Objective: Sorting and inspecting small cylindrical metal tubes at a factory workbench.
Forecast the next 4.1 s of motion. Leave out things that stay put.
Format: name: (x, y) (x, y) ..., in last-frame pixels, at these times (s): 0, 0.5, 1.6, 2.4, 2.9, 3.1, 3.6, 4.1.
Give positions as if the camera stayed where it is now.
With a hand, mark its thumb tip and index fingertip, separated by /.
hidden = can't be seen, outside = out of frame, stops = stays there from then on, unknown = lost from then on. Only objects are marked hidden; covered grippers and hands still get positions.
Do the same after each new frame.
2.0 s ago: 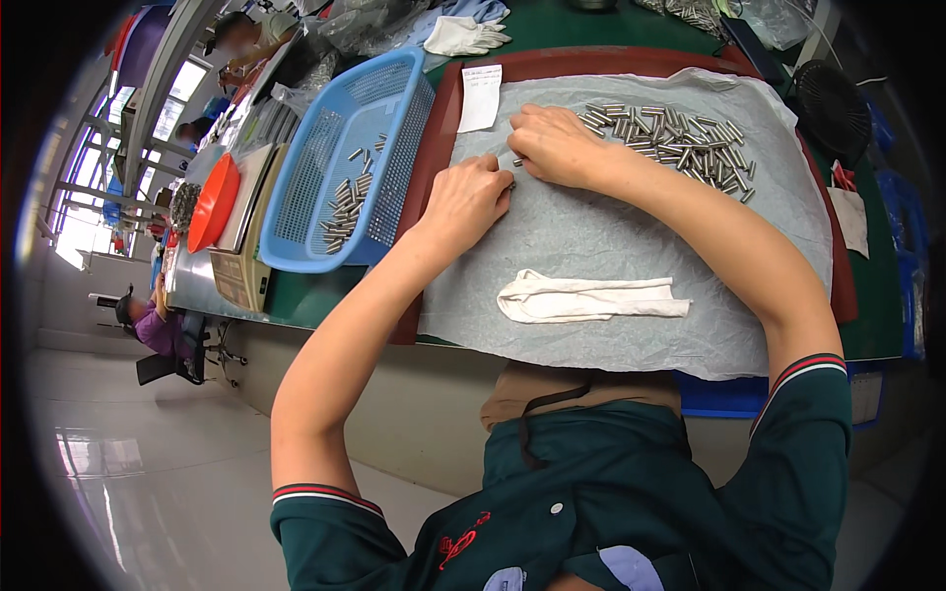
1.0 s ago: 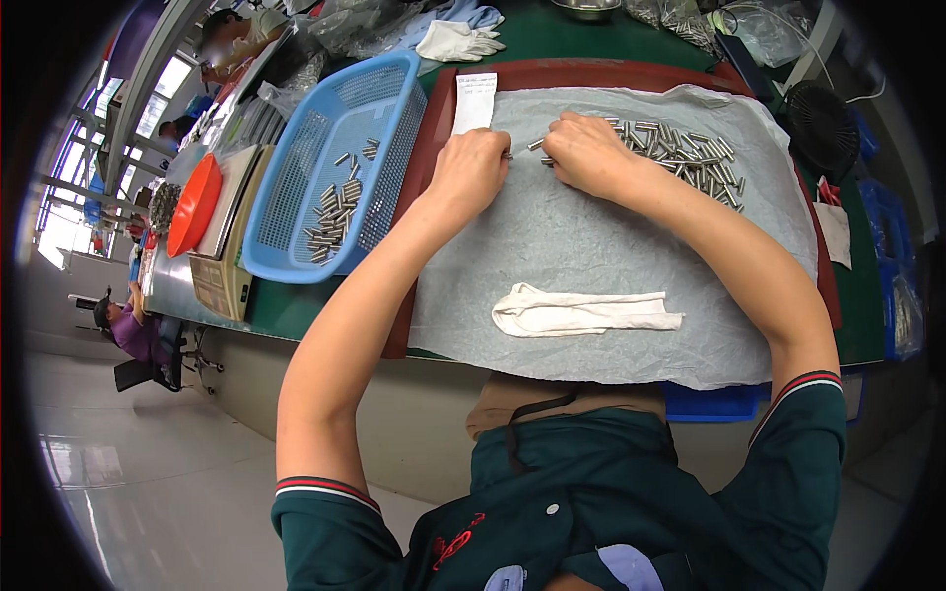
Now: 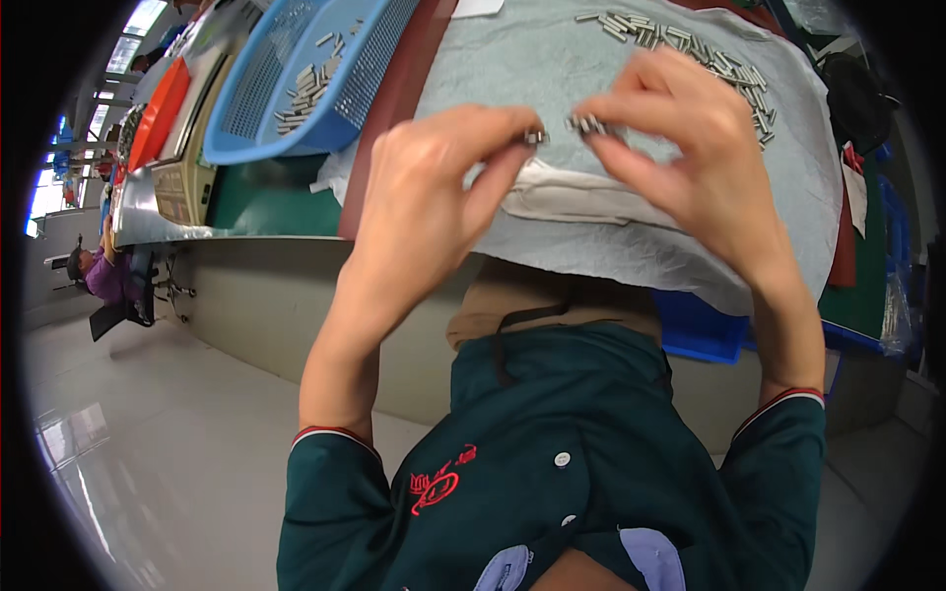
bunch of small metal tubes: (576, 127) (509, 313) (519, 310) stops
left hand: (513, 154)/(520, 126) (493, 315)/(495, 302) (500, 317)/(501, 303) (502, 320)/(503, 306) (508, 317)/(506, 305) (508, 317)/(506, 305) (508, 317)/(508, 304) (511, 318)/(514, 303)
right hand: (603, 140)/(598, 124) (516, 323)/(507, 309) (518, 320)/(508, 306) (518, 322)/(506, 309) (522, 320)/(512, 307) stops

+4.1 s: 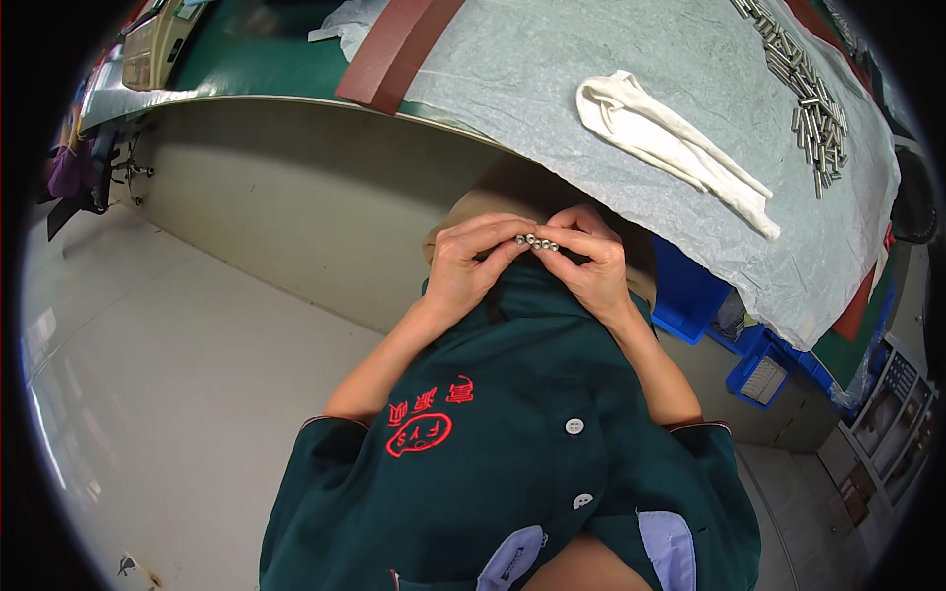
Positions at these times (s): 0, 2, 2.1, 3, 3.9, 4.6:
bunch of small metal tubes: (537, 242) (563, 249) (564, 249) (533, 260) hidden hidden
left hand: (519, 244)/(527, 227) (563, 260)/(577, 245) (564, 262)/(578, 246) (531, 259)/(552, 261) unknown
right hand: (534, 248)/(531, 230) (569, 260)/(576, 264) (568, 259)/(577, 263) (573, 282)/(588, 275) (789, 272)/(795, 271) (788, 53)/(786, 52)

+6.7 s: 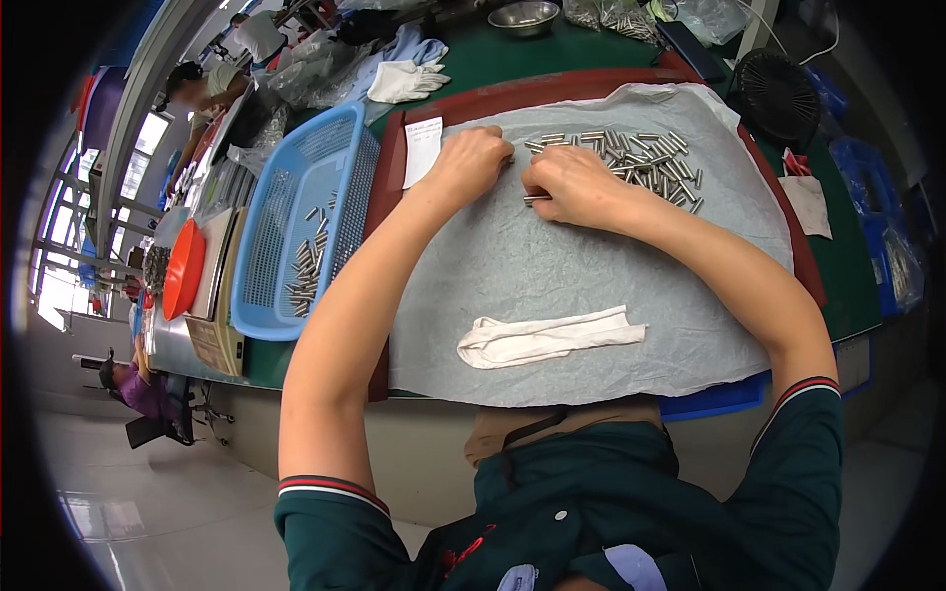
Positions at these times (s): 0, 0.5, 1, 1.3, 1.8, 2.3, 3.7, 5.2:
bunch of small metal tubes: (535, 198) (534, 201) (527, 356) (488, 437) (516, 423) (519, 420) stops
left hand: (494, 160)/(499, 155) (504, 166)/(506, 163) (516, 357)/(528, 341) (487, 438)/(489, 428) (510, 430)/(510, 419) stops
right hand: (539, 199)/(540, 192) (540, 206)/(536, 200) (579, 395)/(569, 388) (522, 451)/(514, 442) (522, 430)/(519, 422) (523, 427)/(521, 418) stops

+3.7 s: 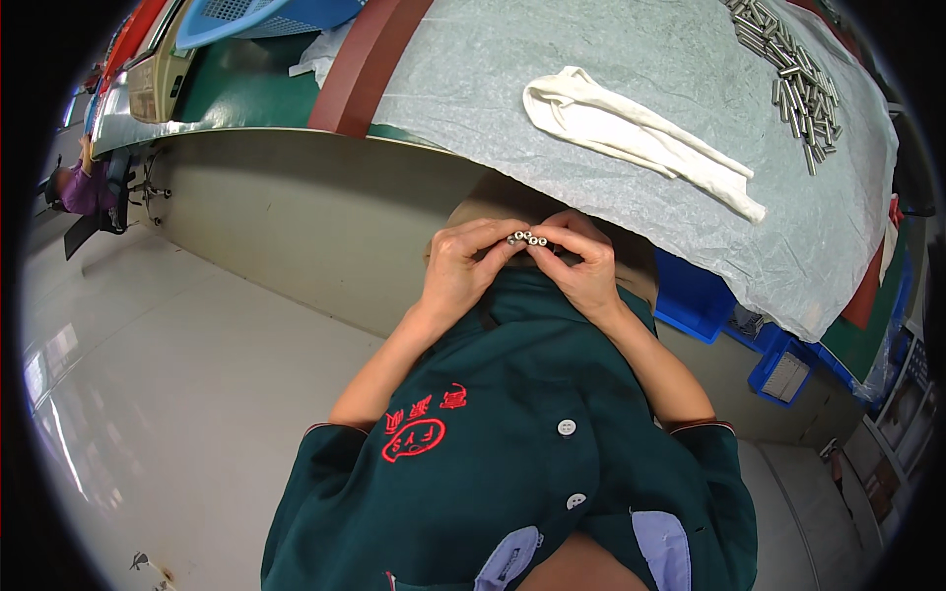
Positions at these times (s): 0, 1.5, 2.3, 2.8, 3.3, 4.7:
bunch of small metal tubes: (528, 238) (532, 241) (534, 235) (535, 235) (538, 244) outside
left hand: (514, 244)/(517, 227) (514, 246)/(526, 229) (530, 245)/(538, 231) (531, 243)/(546, 237) (534, 244)/(550, 238) outside
right hand: (529, 247)/(525, 229) (532, 246)/(531, 228) (542, 250)/(546, 250) (539, 249)/(547, 244) (555, 249)/(555, 246) (555, 336)/(559, 331)

